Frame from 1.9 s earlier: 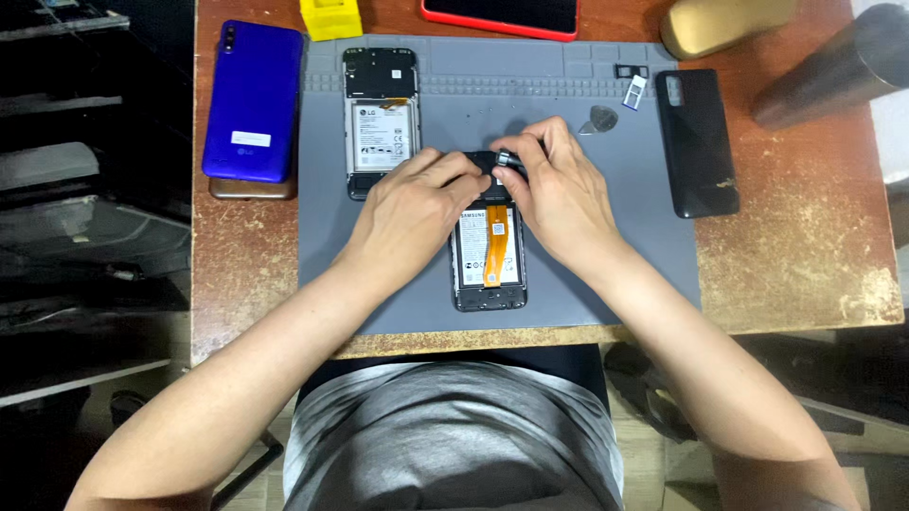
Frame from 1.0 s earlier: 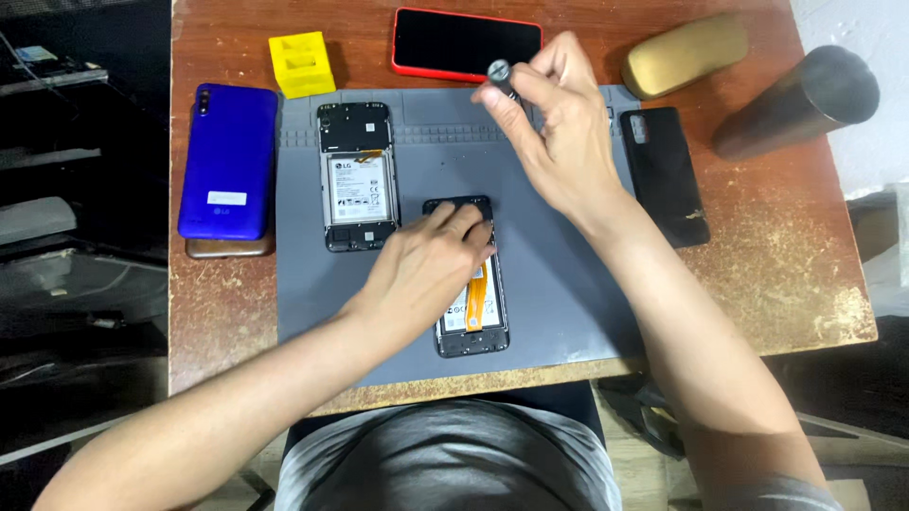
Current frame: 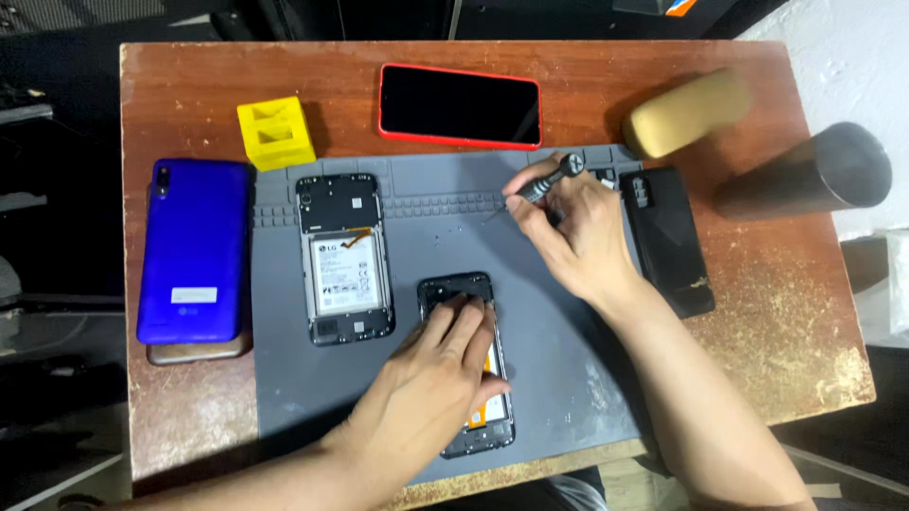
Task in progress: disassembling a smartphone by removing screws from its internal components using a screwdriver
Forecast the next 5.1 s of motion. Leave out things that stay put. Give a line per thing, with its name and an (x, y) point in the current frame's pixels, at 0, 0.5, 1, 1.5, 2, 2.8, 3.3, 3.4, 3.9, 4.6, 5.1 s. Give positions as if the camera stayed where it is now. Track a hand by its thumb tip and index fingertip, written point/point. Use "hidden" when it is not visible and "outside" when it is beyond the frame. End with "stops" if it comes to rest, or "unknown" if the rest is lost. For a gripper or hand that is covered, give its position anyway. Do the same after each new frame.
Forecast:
gray metal precision screwdriver: (537, 187) (536, 189) (506, 219) (496, 223) stops
left hand: (509, 389)/(486, 312) (512, 410)/(490, 307) (518, 434)/(490, 303) (518, 429)/(491, 306) (517, 430)/(491, 307) (516, 429)/(490, 305) (517, 417)/(490, 305) (516, 407)/(487, 307) (475, 327)/(465, 286) (440, 291)/(435, 287) (440, 289)/(433, 290)
right hand: (515, 198)/(554, 229) (512, 203)/(553, 230) (485, 229)/(484, 234) (475, 234)/(477, 237) stops

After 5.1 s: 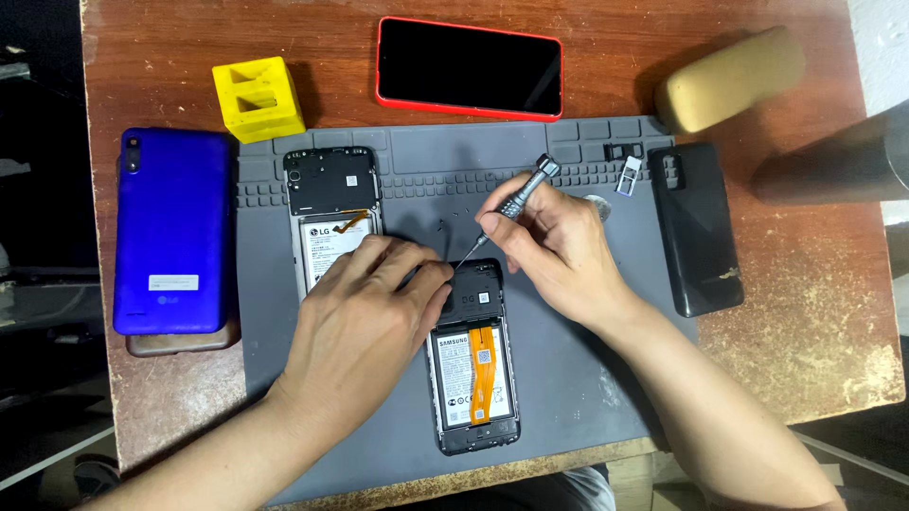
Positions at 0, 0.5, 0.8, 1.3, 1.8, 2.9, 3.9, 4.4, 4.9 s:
gray metal precision screwdriver: (510, 209) (507, 215) (506, 217) (505, 222) (508, 229) (500, 244) (486, 240) (466, 247) (482, 241)
left hand: (443, 280)/(435, 280) (447, 278)/(438, 276) (448, 281)/(439, 273) (448, 281)/(444, 268) (448, 282)/(446, 272) (450, 282)/(443, 267) (453, 263)/(450, 239) (461, 273)/(454, 240) (467, 280)/(469, 234)
right hand: (484, 218)/(487, 222) (482, 224)/(485, 228) (480, 226)/(483, 228) (480, 233)/(497, 243) (483, 237)/(482, 237) (471, 251)/(484, 250) (452, 262)/(465, 242) (461, 268)/(497, 268) (467, 262)/(462, 238)

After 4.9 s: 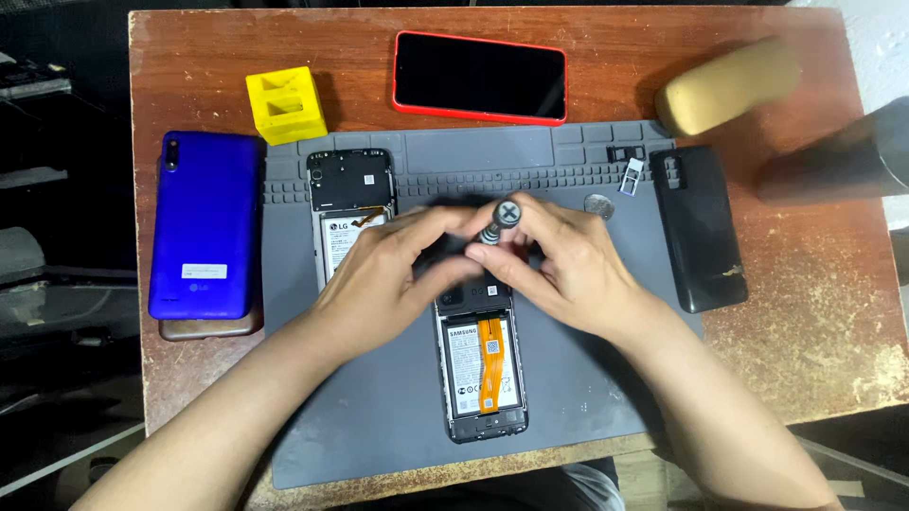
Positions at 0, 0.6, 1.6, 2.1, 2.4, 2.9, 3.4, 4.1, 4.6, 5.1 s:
left hand: (478, 270)/(480, 227) (480, 262)/(481, 226) (473, 268)/(476, 210) (419, 198)/(414, 168) (419, 202)/(418, 176) (427, 211)/(429, 190) (426, 244)/(438, 230) (425, 260)/(434, 247) (424, 261)/(435, 245) (424, 266)/(427, 254)
right hand: (477, 252)/(473, 230) (461, 264)/(475, 235) (466, 262)/(467, 239) (465, 234)/(470, 223) (444, 248)/(446, 232) (455, 242)/(451, 230) (478, 240)/(473, 236) (477, 238)/(470, 237) (473, 237)/(469, 237) (479, 235)/(473, 230)

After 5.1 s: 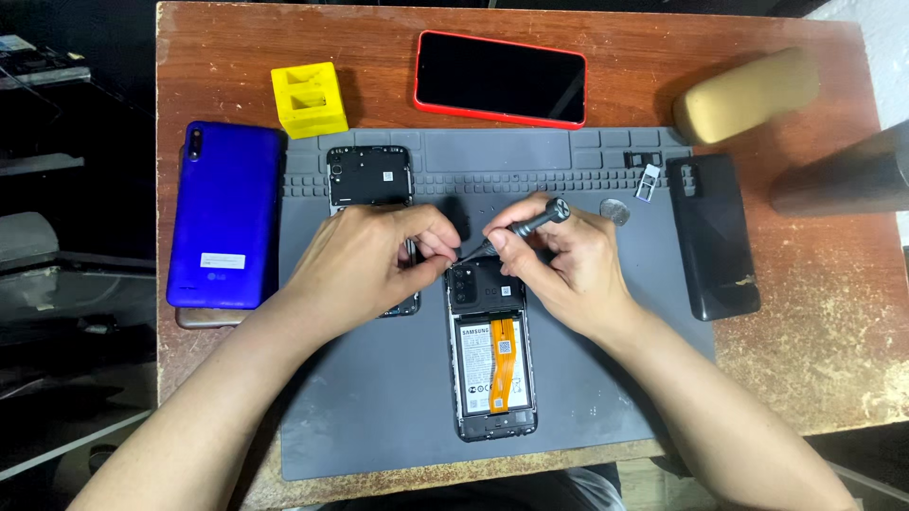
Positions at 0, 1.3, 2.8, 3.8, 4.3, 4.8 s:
gray metal precision screwdriver: (518, 230) (479, 249) (478, 242) (478, 245) (483, 253) (492, 230)
left hand: (440, 264)/(444, 251) (469, 277)/(476, 218) (467, 271)/(482, 205) (463, 273)/(478, 223) (477, 286)/(485, 214) (474, 271)/(490, 200)
right hand: (498, 234)/(492, 229) (445, 271)/(453, 236) (464, 258)/(457, 232) (461, 265)/(460, 242) (453, 284)/(466, 246) (470, 252)/(472, 226)

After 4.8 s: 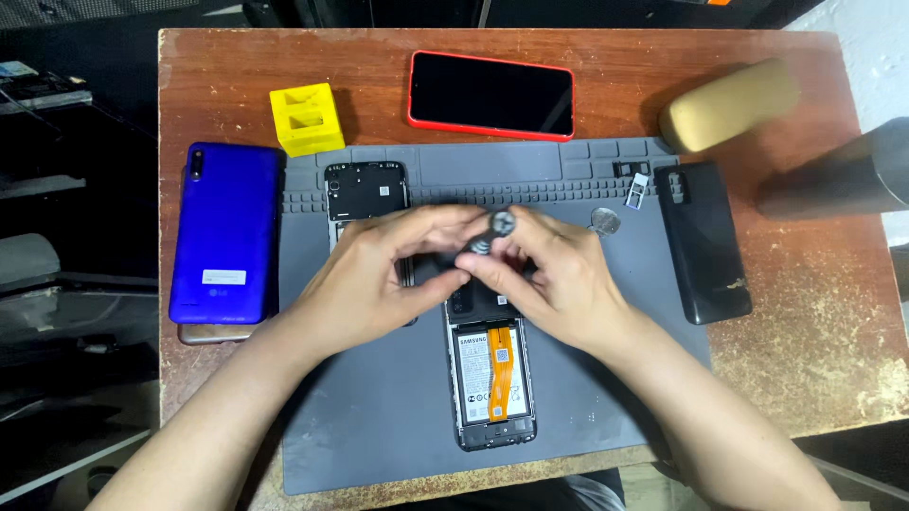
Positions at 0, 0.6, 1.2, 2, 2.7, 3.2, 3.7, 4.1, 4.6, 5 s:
gray metal precision screwdriver: (484, 241) (524, 207) (532, 207) (543, 212) (541, 210) (541, 215) (551, 215) (544, 220) (536, 236) (535, 247)
left hand: (469, 282)/(481, 213) (451, 248)/(455, 212) (452, 249)/(457, 225) (472, 274)/(483, 261) (484, 273)/(491, 260) (494, 274)/(494, 264) (492, 269)/(495, 261) (492, 268)/(494, 260) (487, 265)/(495, 257) (527, 267)/(525, 233)
right hand: (464, 263)/(465, 238) (509, 213)/(514, 205) (514, 212)/(519, 202) (530, 211)/(534, 216) (525, 210)/(529, 215) (524, 215)/(527, 219) (534, 212)/(536, 217) (526, 215)/(530, 223) (508, 241)/(521, 238) (495, 262)/(528, 249)

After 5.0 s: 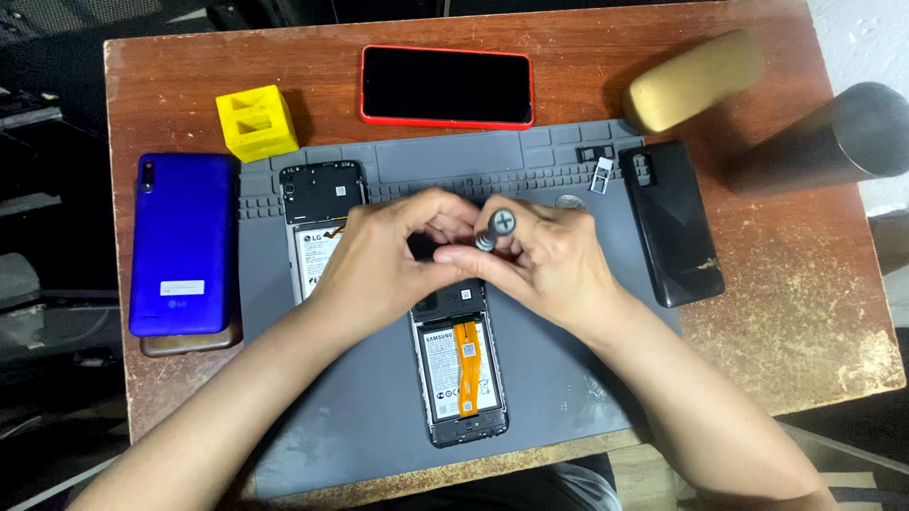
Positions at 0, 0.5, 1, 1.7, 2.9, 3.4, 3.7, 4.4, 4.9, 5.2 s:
gray metal precision screwdriver: (487, 238) (483, 245) (490, 245) (482, 248) (479, 242) (484, 229) (520, 182) (500, 184) (508, 195) (504, 199)
left hand: (481, 259)/(478, 225) (476, 266)/(471, 215) (472, 270)/(475, 226) (474, 274)/(476, 219) (467, 267)/(470, 223) (463, 254)/(485, 203) (430, 218)/(446, 186) (428, 222)/(437, 203) (444, 235)/(453, 223) (453, 254)/(457, 246)
right hand: (447, 255)/(481, 241) (445, 262)/(468, 242) (452, 258)/(461, 233) (448, 277)/(462, 246) (460, 267)/(457, 242) (466, 251)/(467, 234) (497, 186)/(503, 176) (481, 188)/(485, 182) (496, 175)/(499, 196) (497, 181)/(497, 205)

